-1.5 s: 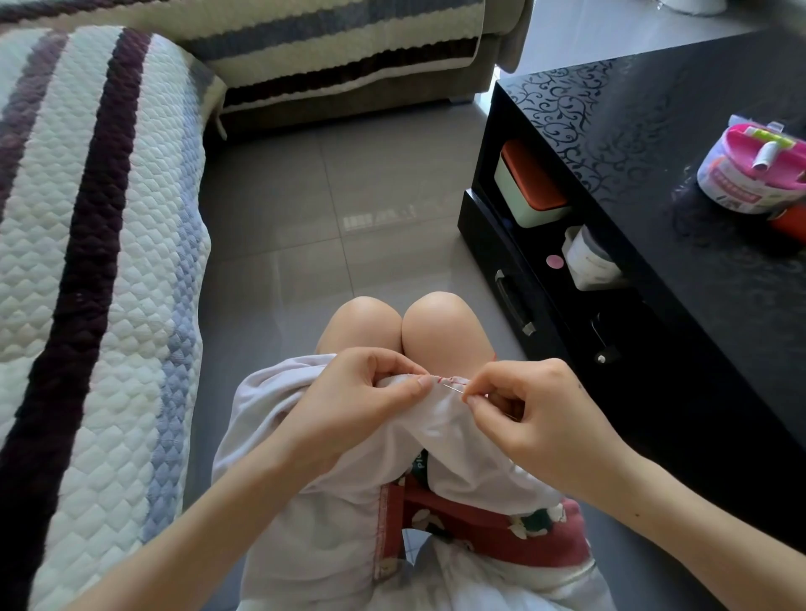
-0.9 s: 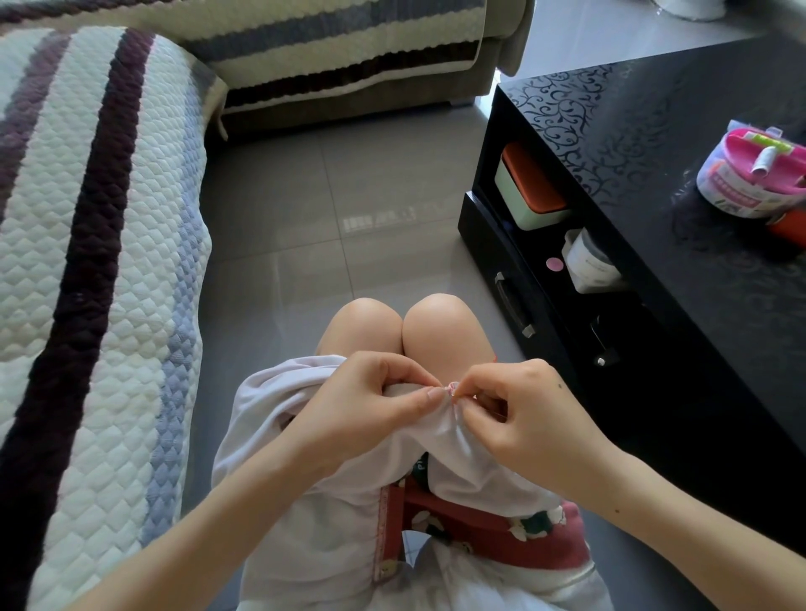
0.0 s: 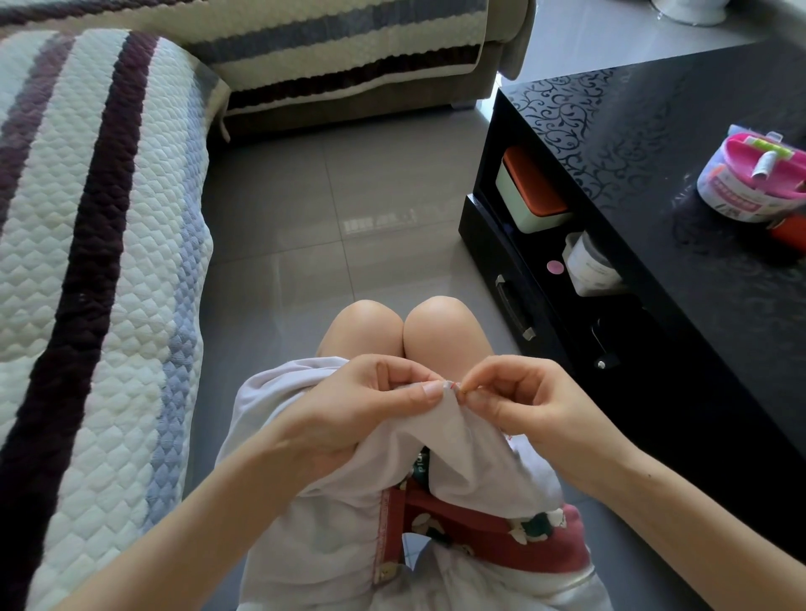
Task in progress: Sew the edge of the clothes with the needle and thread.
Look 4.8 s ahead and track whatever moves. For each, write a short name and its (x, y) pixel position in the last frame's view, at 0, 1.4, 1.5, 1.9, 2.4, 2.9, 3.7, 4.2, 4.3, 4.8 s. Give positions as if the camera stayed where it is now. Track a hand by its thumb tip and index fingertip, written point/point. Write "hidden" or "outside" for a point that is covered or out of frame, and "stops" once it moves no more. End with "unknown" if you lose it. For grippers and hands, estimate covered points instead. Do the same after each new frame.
sewing needle with red thread: (456, 388) (465, 288) (485, 257) (596, 207) (457, 361) (455, 354) (465, 314) (478, 387) (471, 383) (454, 394)
left hand: (449, 391)/(455, 399) (451, 387)/(461, 400) (447, 391)/(457, 400) (443, 401)/(452, 408) (447, 398)/(457, 405) (445, 400)/(456, 408) (442, 394)/(449, 399) (434, 386)/(438, 400) (433, 382)/(439, 396) (435, 376)/(440, 392)
right hand: (463, 397)/(458, 405) (455, 298)/(461, 303) (486, 282)/(493, 285) (585, 213)/(585, 215) (448, 368)/(454, 382) (448, 364)/(461, 374) (458, 321)/(450, 321) (459, 401)/(478, 410) (463, 389)/(464, 389) (469, 399)/(471, 421)

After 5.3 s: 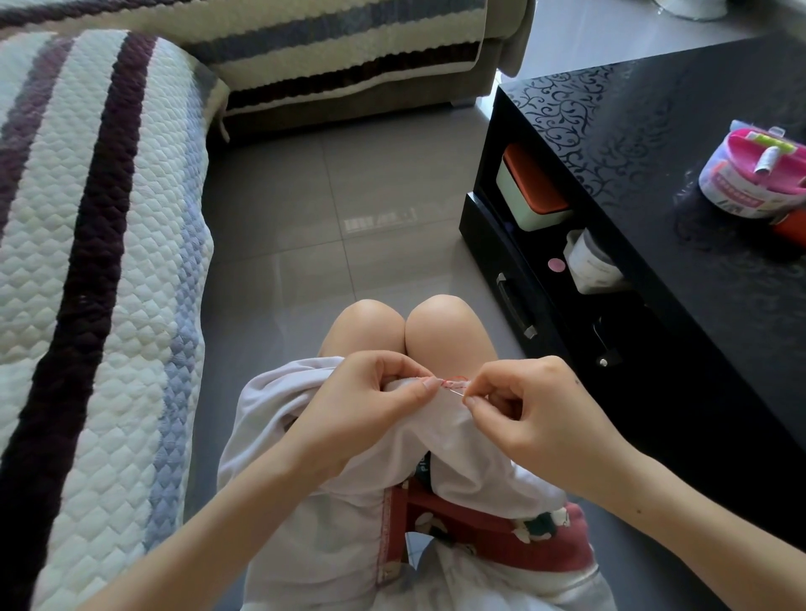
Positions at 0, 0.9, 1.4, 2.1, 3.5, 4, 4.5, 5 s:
sewing needle with red thread: (453, 392) (454, 393) (459, 394) (453, 388) (512, 248) (512, 235) (466, 333) (485, 294)
left hand: (435, 375)/(441, 388) (441, 381)/(445, 392) (440, 383)/(447, 398) (455, 384)/(460, 400) (443, 389)/(450, 400) (443, 399)/(458, 408) (446, 398)/(459, 410) (450, 402)/(455, 410)
right hand: (469, 395)/(472, 416) (460, 395)/(466, 416) (463, 395)/(461, 411) (455, 393)/(451, 402) (509, 271)/(515, 277) (504, 242)/(502, 250) (457, 340)/(466, 352) (484, 306)/(483, 303)

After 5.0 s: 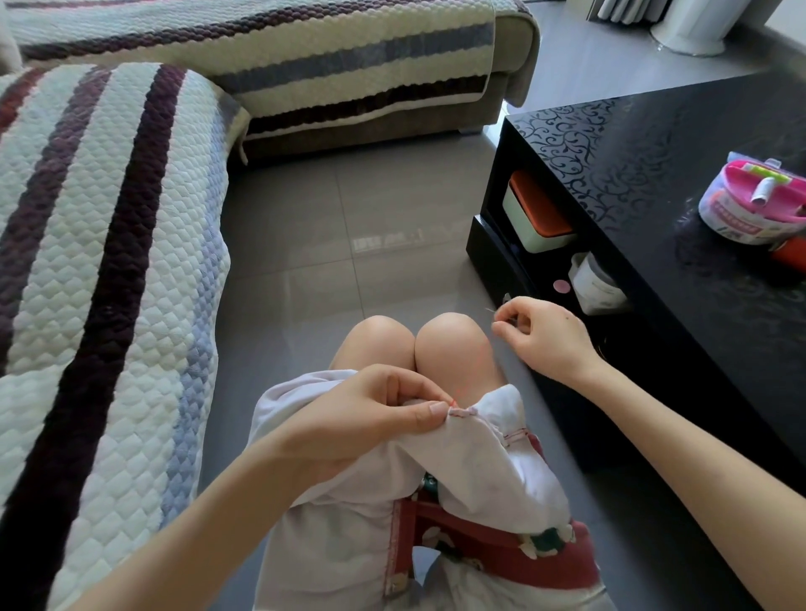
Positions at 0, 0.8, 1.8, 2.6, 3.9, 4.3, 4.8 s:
sewing needle with red thread: (492, 312) (506, 391) (479, 411) (481, 407) (472, 401) (461, 394) (444, 395)
left hand: (460, 411)/(465, 419) (460, 400)/(458, 418) (459, 401)/(462, 414) (465, 403)/(468, 420) (466, 395)/(467, 411) (462, 396)/(468, 414) (474, 401)/(470, 419)
right hand: (491, 323)/(490, 321) (501, 401)/(499, 393) (496, 418)/(496, 428) (490, 409)/(487, 423) (483, 418)/(483, 428) (494, 397)/(484, 373) (457, 381)/(451, 395)

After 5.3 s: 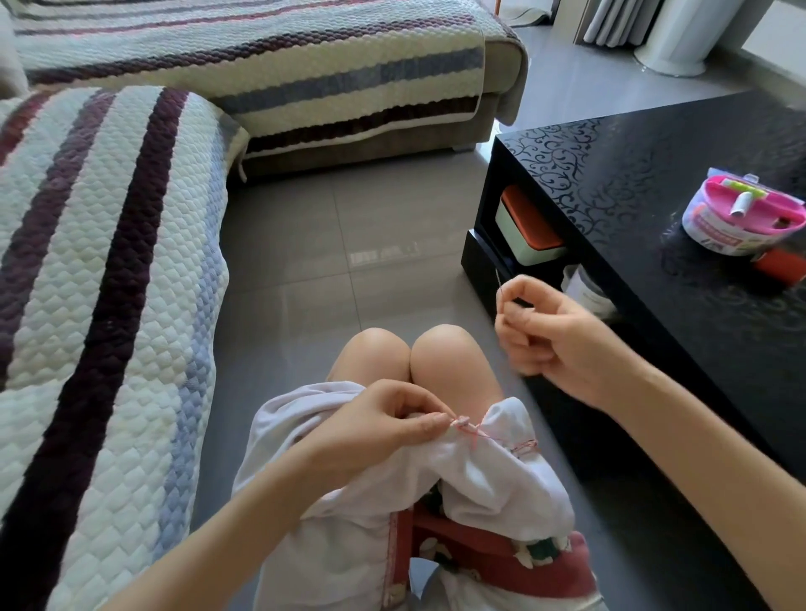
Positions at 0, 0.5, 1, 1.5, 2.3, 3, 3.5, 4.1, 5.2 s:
sewing needle with red thread: (499, 280) (500, 289) (466, 357) (498, 316) (520, 414) (491, 408) (494, 388) (482, 415) (479, 418)
left hand: (450, 419)/(459, 430) (450, 420)/(460, 429) (450, 415)/(460, 426) (452, 419)/(458, 428) (457, 432)/(450, 438) (456, 423)/(442, 428) (462, 407)/(462, 419) (459, 409)/(465, 418) (465, 411)/(470, 426)
right hand: (497, 310)/(508, 311) (495, 301)/(492, 297) (462, 360)/(469, 366) (504, 327)/(503, 326) (510, 423)/(522, 425) (478, 411)/(493, 427) (492, 396)/(485, 394) (503, 420)/(495, 431) (493, 418)/(482, 427)

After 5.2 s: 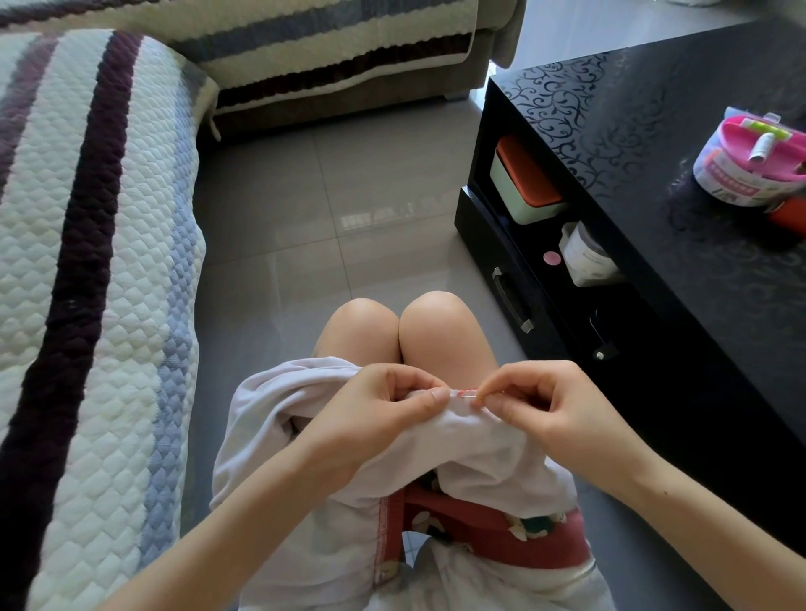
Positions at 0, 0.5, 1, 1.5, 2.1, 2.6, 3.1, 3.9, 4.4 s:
sewing needle with red thread: (467, 397) (467, 395) (457, 389) (443, 385) (573, 237) (453, 386) (505, 303) (481, 390) (452, 394)
left hand: (452, 390)/(458, 406) (460, 394)/(465, 407) (464, 386)/(467, 399) (448, 378)/(442, 402) (454, 400)/(458, 407) (450, 399)/(460, 407) (446, 407)/(451, 414) (430, 391)/(434, 407) (427, 384)/(436, 400)
right hand: (483, 396)/(470, 407) (478, 403)/(481, 408) (464, 383)/(462, 374) (453, 360)/(438, 367) (576, 249)/(565, 247) (445, 391)/(445, 398) (515, 311)/(515, 319) (463, 404)/(490, 418) (475, 401)/(470, 412)

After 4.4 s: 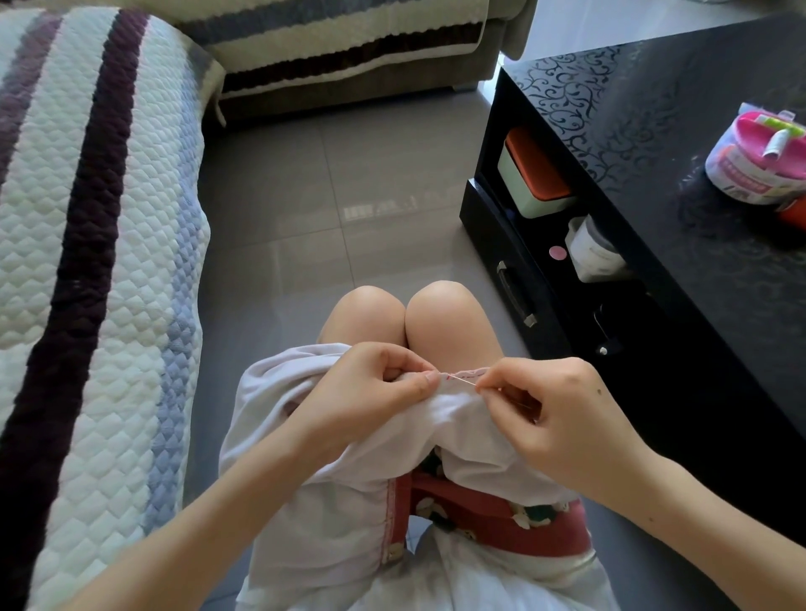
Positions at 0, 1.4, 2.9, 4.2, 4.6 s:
sewing needle with red thread: (462, 380) (459, 386) (461, 388) (442, 379) (440, 362)
right hand: (485, 388)/(479, 400) (480, 389)/(482, 407) (480, 391)/(471, 409) (452, 370)/(451, 366) (454, 350)/(449, 357)

